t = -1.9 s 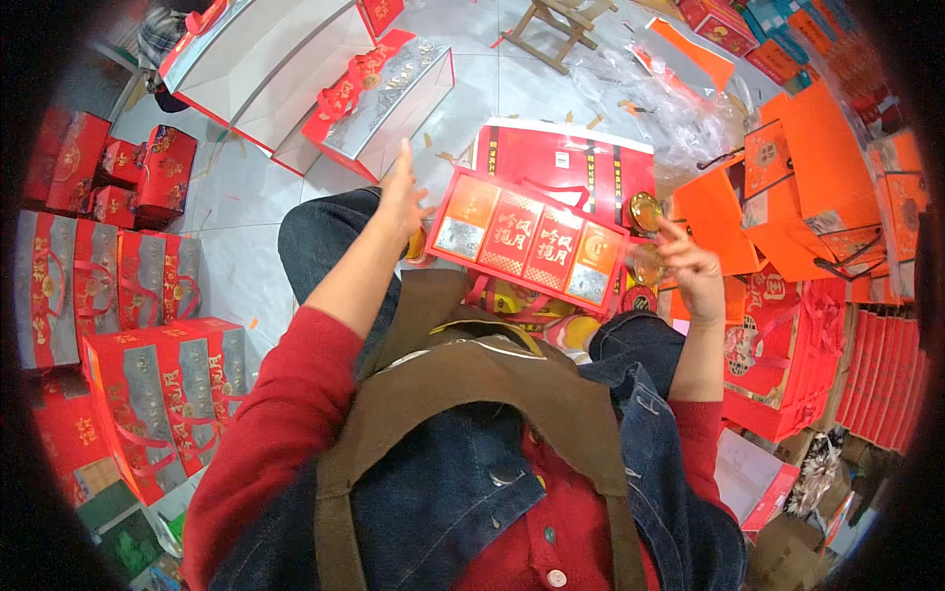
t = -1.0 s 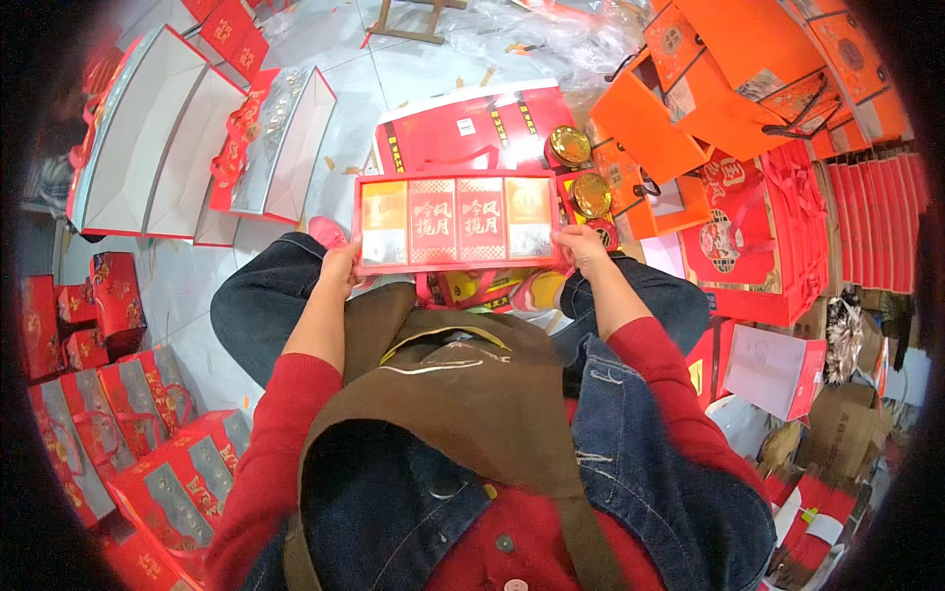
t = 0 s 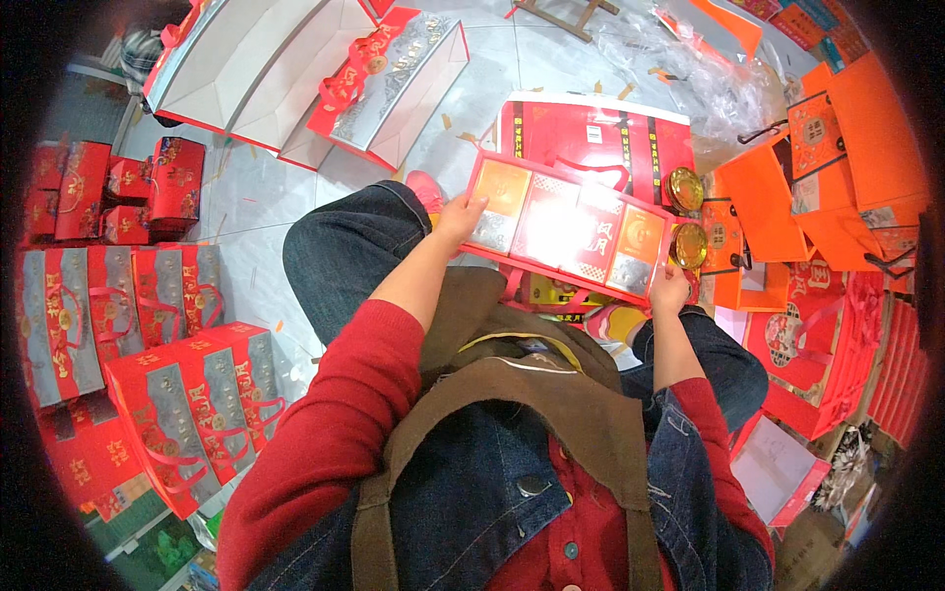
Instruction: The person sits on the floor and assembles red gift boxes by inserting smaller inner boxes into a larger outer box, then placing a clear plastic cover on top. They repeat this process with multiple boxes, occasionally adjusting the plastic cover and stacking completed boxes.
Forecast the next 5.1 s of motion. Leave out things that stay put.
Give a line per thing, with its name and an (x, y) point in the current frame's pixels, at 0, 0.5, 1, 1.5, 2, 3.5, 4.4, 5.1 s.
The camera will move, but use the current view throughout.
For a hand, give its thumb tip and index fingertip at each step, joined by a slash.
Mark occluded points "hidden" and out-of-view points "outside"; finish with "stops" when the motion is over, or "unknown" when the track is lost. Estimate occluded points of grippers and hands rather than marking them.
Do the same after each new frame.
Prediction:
left hand: (486, 199)/(479, 207) (476, 202)/(452, 211) (467, 225)/(459, 240) (460, 227)/(457, 232) (462, 227)/(461, 238) (458, 231)/(448, 234) (461, 230)/(453, 237) (496, 240)/(496, 211)
right hand: (660, 263)/(663, 268) (658, 266)/(661, 270) (650, 280)/(646, 296) (652, 276)/(649, 288) (653, 275)/(650, 287) (653, 275)/(650, 288) (654, 274)/(651, 289) (625, 270)/(646, 254)

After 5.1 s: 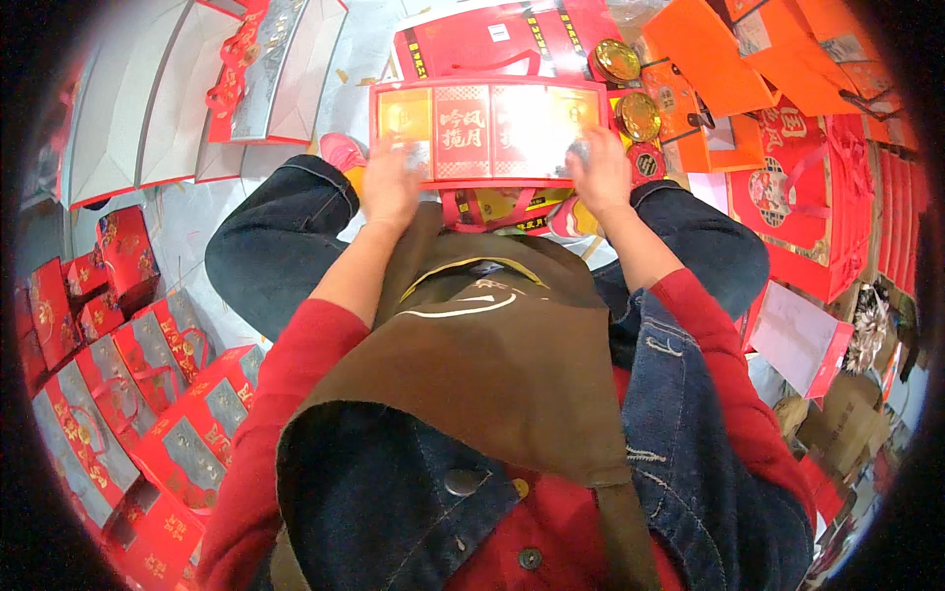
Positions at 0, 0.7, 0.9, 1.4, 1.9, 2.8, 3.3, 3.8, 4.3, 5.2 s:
left hand: (418, 170)/(406, 142) (461, 187)/(458, 190) (464, 185)/(474, 188) (451, 179)/(460, 178) (450, 182)/(458, 187) (436, 186)/(439, 196) (381, 172)/(377, 174) (381, 172)/(376, 180) (440, 164)/(430, 127) (437, 142)/(427, 105)
right hand: (569, 157)/(587, 134) (522, 175)/(518, 159) (524, 175)/(517, 157) (525, 174)/(519, 158) (524, 177)/(518, 159) (525, 179)/(517, 160) (523, 181)/(516, 162) (528, 185)/(515, 160) (507, 203)/(503, 166) (549, 129)/(574, 97)

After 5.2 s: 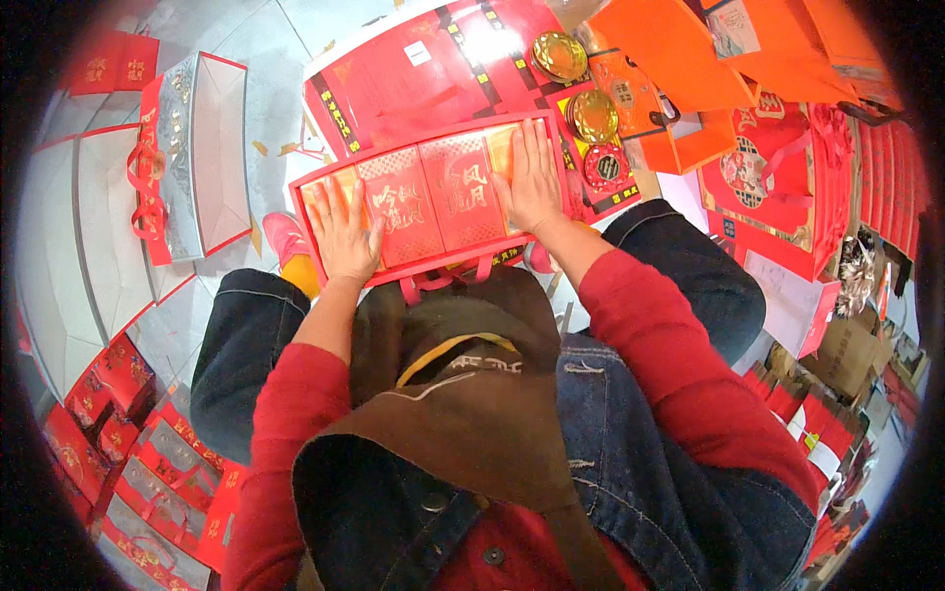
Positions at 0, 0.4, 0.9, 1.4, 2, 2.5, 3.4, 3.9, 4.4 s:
red gift box with clear cover: (430, 198) (440, 194) (445, 179) (297, 110) (129, 176) (129, 172) (395, 103) (363, 112) (375, 114)
left hand: (381, 217)/(359, 180) (352, 243)/(328, 230) (349, 232)/(323, 213) (240, 250)/(222, 235) (102, 298)/(120, 282) (110, 308)/(107, 294) (289, 146)/(283, 138) (297, 154)/(291, 142) (288, 163)/(282, 154)
right hand: (499, 172)/(521, 130) (563, 197)/(570, 182) (561, 186)/(560, 172) (517, 14)/(518, 24) unknown

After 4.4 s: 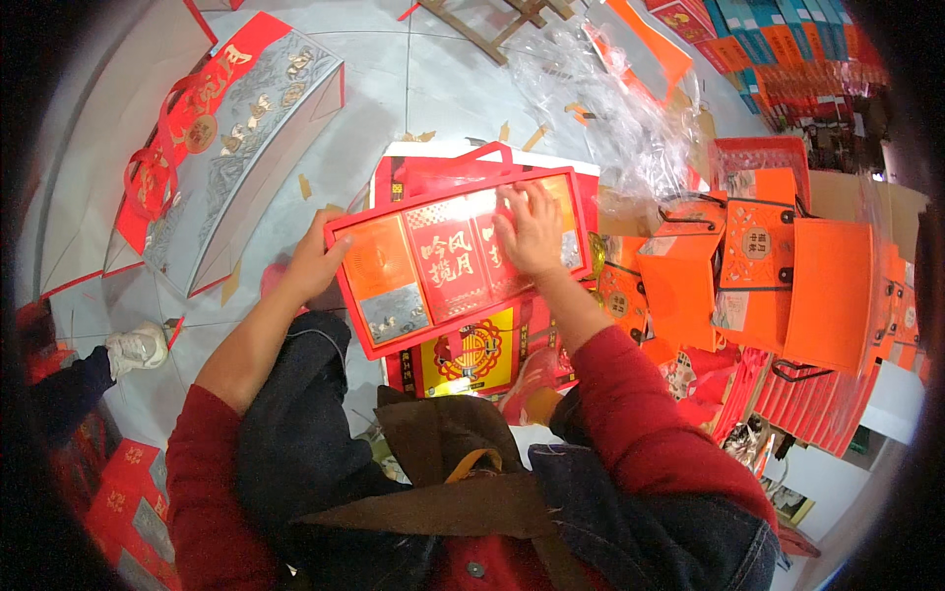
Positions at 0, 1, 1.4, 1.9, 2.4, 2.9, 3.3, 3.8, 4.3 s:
left hand: (347, 239)/(341, 220) (328, 235)/(332, 223) (313, 239)/(330, 242) (319, 234)/(347, 240) (310, 236)/(336, 241) (309, 230)/(330, 239) (302, 228)/(321, 236) (306, 224)/(327, 225) (365, 258)/(368, 218)
right hand: (499, 220)/(510, 188) (610, 212)/(618, 202) (593, 238)/(574, 238) (588, 216)/(586, 211) (555, 187)/(560, 167) (619, 202)/(614, 192) (570, 212)/(568, 205) (576, 211)/(572, 202) (517, 201)/(550, 170)

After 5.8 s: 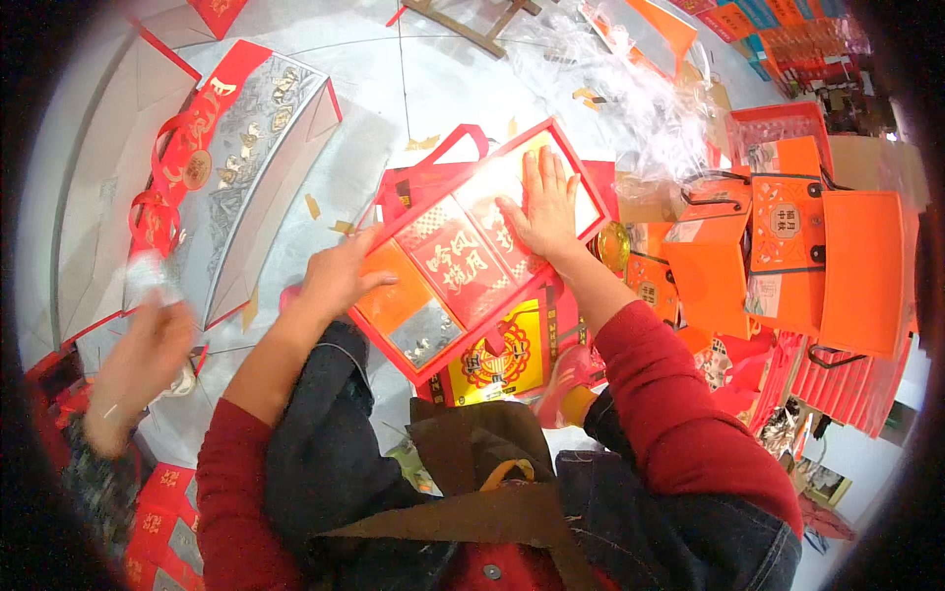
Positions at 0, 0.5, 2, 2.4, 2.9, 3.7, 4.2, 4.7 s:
left hand: (392, 278)/(374, 224) (378, 276)/(363, 216) (312, 269)/(313, 245) (350, 274)/(354, 244) (360, 288)/(360, 248) (573, 149)/(561, 171) (525, 170)/(508, 146) (511, 159)/(503, 154)
right hand: (501, 199)/(534, 153) (575, 181)/(591, 155) (597, 166)/(598, 164) (577, 182)/(577, 178) (588, 177)/(595, 177) (604, 188)/(610, 182) (560, 122)/(554, 120) (550, 124)/(547, 125)

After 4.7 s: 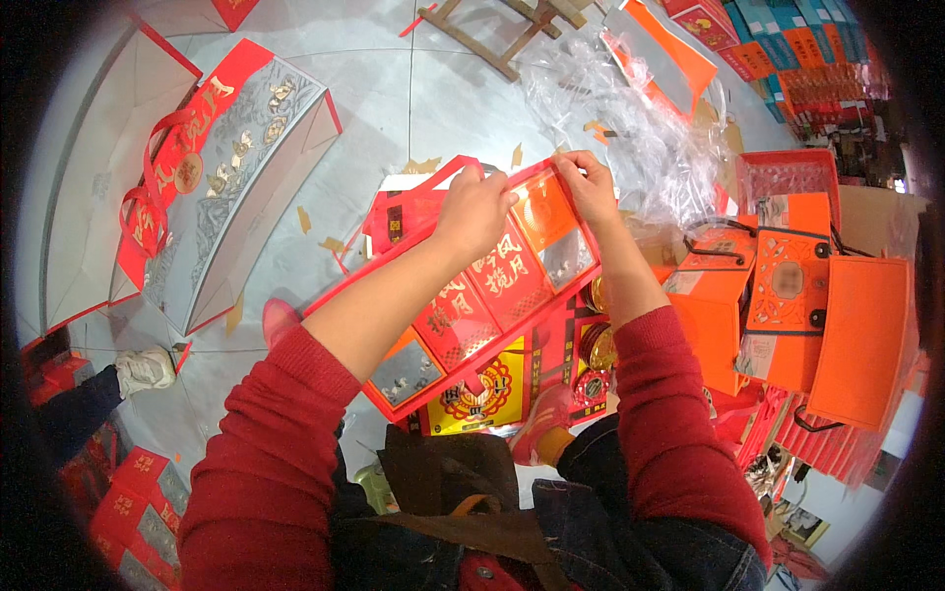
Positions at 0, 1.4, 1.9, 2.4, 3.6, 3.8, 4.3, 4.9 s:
left hand: (512, 198)/(504, 190) (515, 204)/(517, 190) (513, 210)/(509, 194) (448, 238)/(439, 230) (466, 242)/(453, 230) (466, 254)/(458, 237) (459, 250)/(459, 235) (452, 248)/(449, 234)
right hand: (558, 162)/(555, 162) (561, 170)/(567, 175) (553, 167)/(569, 178) (512, 212)/(519, 188) (515, 218)/(521, 194) (513, 221)/(518, 197) (509, 224)/(512, 199) (501, 232)/(498, 201)

